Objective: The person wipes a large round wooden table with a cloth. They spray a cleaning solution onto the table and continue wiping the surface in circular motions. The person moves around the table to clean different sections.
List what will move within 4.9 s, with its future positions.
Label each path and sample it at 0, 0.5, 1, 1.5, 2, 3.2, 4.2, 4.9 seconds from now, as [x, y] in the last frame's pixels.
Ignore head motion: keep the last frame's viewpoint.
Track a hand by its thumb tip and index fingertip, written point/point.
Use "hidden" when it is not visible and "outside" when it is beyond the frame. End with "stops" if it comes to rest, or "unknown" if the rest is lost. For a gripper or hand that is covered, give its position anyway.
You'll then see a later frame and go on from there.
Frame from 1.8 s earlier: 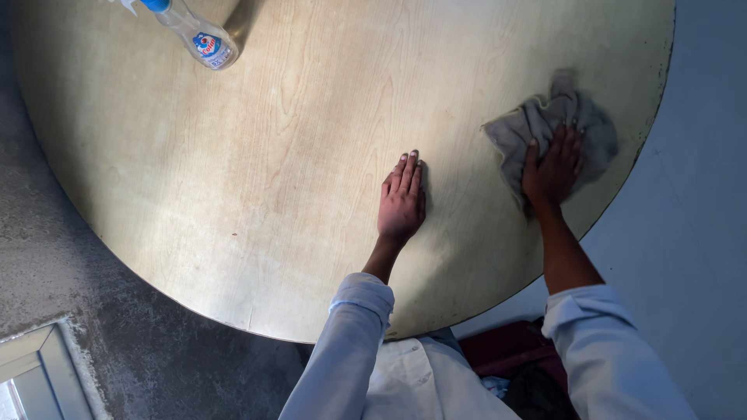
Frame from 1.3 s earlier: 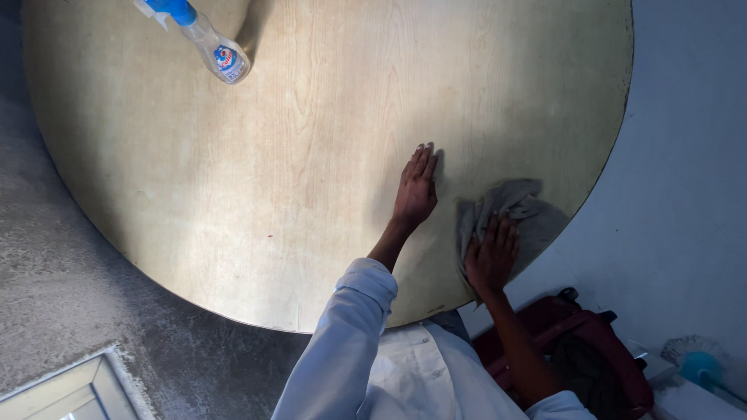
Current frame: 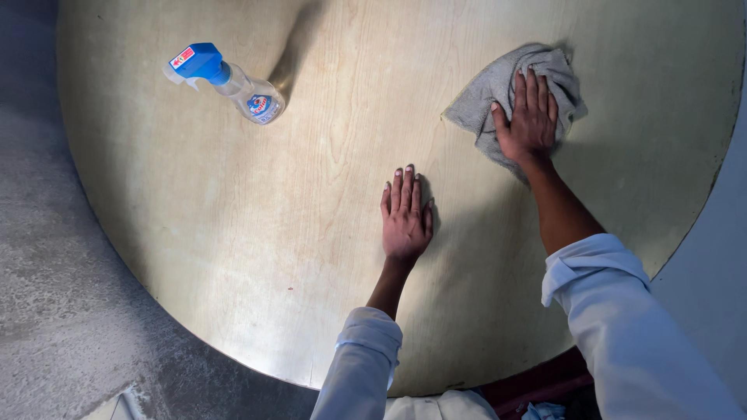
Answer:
grey cloth: [519, 107] [487, 221] [380, 284] [464, 269] [377, 323] [393, 309] [241, 288] [215, 176]
left hand: [428, 205]/[414, 175] [420, 213]/[412, 181] [344, 245]/[348, 223] [330, 256]/[328, 230] [327, 260]/[326, 234] [325, 338]/[314, 312] [186, 273]/[170, 254] [175, 254]/[154, 236]
right hand: [494, 107]/[521, 74] [453, 235]/[475, 210] [348, 303]/[351, 281] [445, 272]/[463, 249] [342, 331]/[352, 306] [379, 311]/[383, 284] [216, 306]/[216, 279] [194, 180]/[198, 149]

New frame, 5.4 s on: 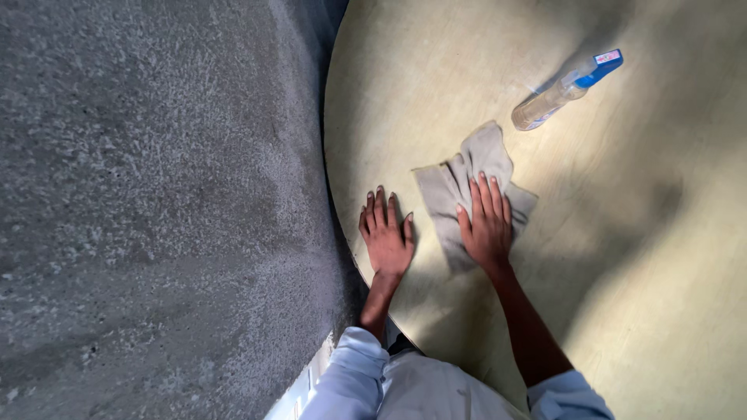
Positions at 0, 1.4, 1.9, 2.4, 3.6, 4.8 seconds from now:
grey cloth: [474, 196] [532, 228] [529, 226] [531, 225] [529, 225] [532, 234]
clear spray bottle with blue trigger: [563, 91] [439, 215] [435, 224] [434, 197] [434, 189] [419, 298]
left hand: [408, 216]/[390, 193] [461, 223]/[441, 192] [456, 231]/[446, 190] [463, 196]/[436, 163] [462, 173]/[446, 186] [443, 278]/[430, 298]
right hand: [460, 210]/[474, 183] [512, 240]/[525, 220] [512, 238]/[524, 219] [512, 239]/[524, 220] [512, 240]/[524, 222] [515, 252]/[525, 227]

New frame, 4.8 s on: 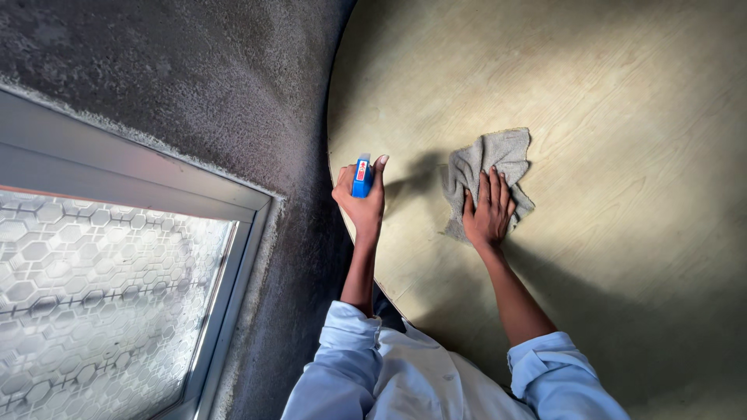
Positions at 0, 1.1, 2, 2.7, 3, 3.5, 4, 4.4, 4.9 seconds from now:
grey cloth: [488, 181] [491, 187] [489, 197] [490, 198] [493, 201] [487, 211] [484, 214] [484, 215] [490, 208]
clear spray bottle with blue trigger: [362, 178] [416, 146] [465, 115] [498, 92] [523, 117] [539, 158] [544, 164] [542, 163] [533, 145]
left hand: [384, 158]/[370, 175] [448, 146]/[432, 146] [498, 116]/[477, 121] [529, 98]/[511, 98] [553, 131]/[524, 128] [563, 183]/[547, 172] [570, 190]/[543, 176] [572, 186]/[549, 175] [568, 158]/[541, 156]
right hand: [468, 193]/[484, 173] [475, 198]/[488, 184] [477, 211]/[493, 195] stops

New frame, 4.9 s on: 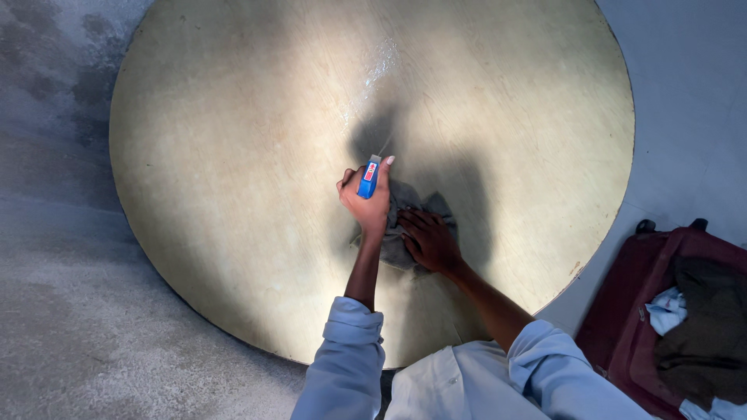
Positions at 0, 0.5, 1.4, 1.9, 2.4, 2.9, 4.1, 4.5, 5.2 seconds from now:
grey cloth: [407, 226] [404, 222] [441, 200] [442, 199] [472, 173] [535, 141] [477, 190] [480, 194] [494, 169]
clear spray bottle with blue trigger: [369, 180] [349, 233] [430, 373] [492, 382] [526, 313] [525, 246] [325, 86] [330, 86] [348, 125]
left hand: [392, 158]/[381, 176] [365, 210]/[358, 228] [431, 343]/[437, 361] [497, 351]/[496, 374] [552, 274]/[534, 291] [576, 210]/[552, 231] [346, 67]/[320, 70] [353, 87]/[308, 76] [497, 209]/[482, 187]
right hand: [404, 238]/[399, 220] [406, 238]/[399, 221] [454, 208]/[440, 193] [454, 209]/[441, 194] [484, 178]/[473, 161] [549, 154]/[548, 133] [476, 220]/[471, 194] [475, 219]/[471, 193] [502, 178]/[499, 153]

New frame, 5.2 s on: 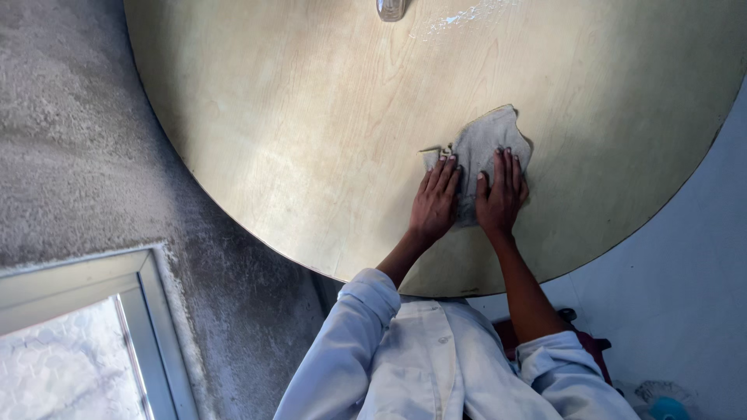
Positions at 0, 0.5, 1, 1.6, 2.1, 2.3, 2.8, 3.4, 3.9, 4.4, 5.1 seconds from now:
grey cloth: [481, 161] [439, 153] [443, 212] [362, 110] [365, 210] [422, 208] [394, 195] [495, 194] [316, 223] [280, 161] [425, 154]
left hand: [452, 196]/[456, 167] [395, 213]/[374, 190] [304, 189]/[273, 168] [296, 187]/[267, 165] [294, 187]/[270, 164] [295, 187]/[272, 163] [297, 185]/[274, 161] [298, 185]/[275, 162] [279, 187]/[264, 161] [241, 154]/[224, 133] [231, 125]/[208, 102]
right hand: [480, 174]/[499, 151] [411, 164]/[416, 130] [436, 213]/[440, 185] [339, 123]/[346, 88] [355, 221]/[349, 193] [416, 200]/[416, 174] [376, 207]/[376, 178] [480, 180]/[497, 157] [303, 240]/[297, 208] [257, 153]/[256, 119] [421, 142]/[449, 123]

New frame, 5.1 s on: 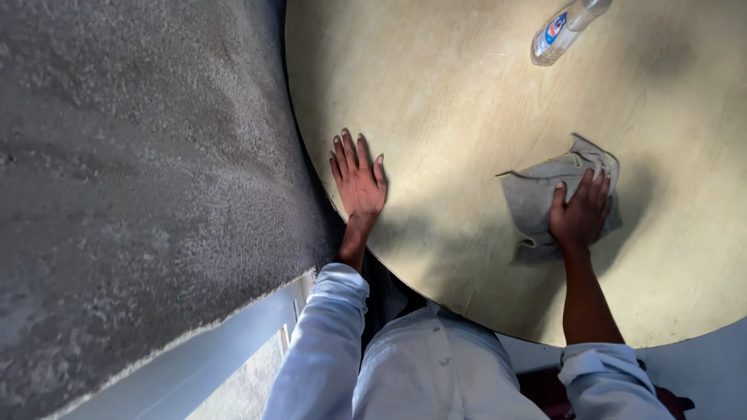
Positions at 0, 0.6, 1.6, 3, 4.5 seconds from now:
grey cloth: [560, 198] [465, 100] [378, 92] [462, 173] [430, 235]
left hand: [379, 158]/[357, 134] [379, 154]/[357, 128] [372, 152]/[347, 133] [372, 152]/[348, 132] [383, 171]/[374, 154]
right hand: [559, 187]/[591, 170] [443, 96]/[465, 67] [355, 94]/[350, 56] [443, 171]/[461, 138] [413, 258]/[394, 232]

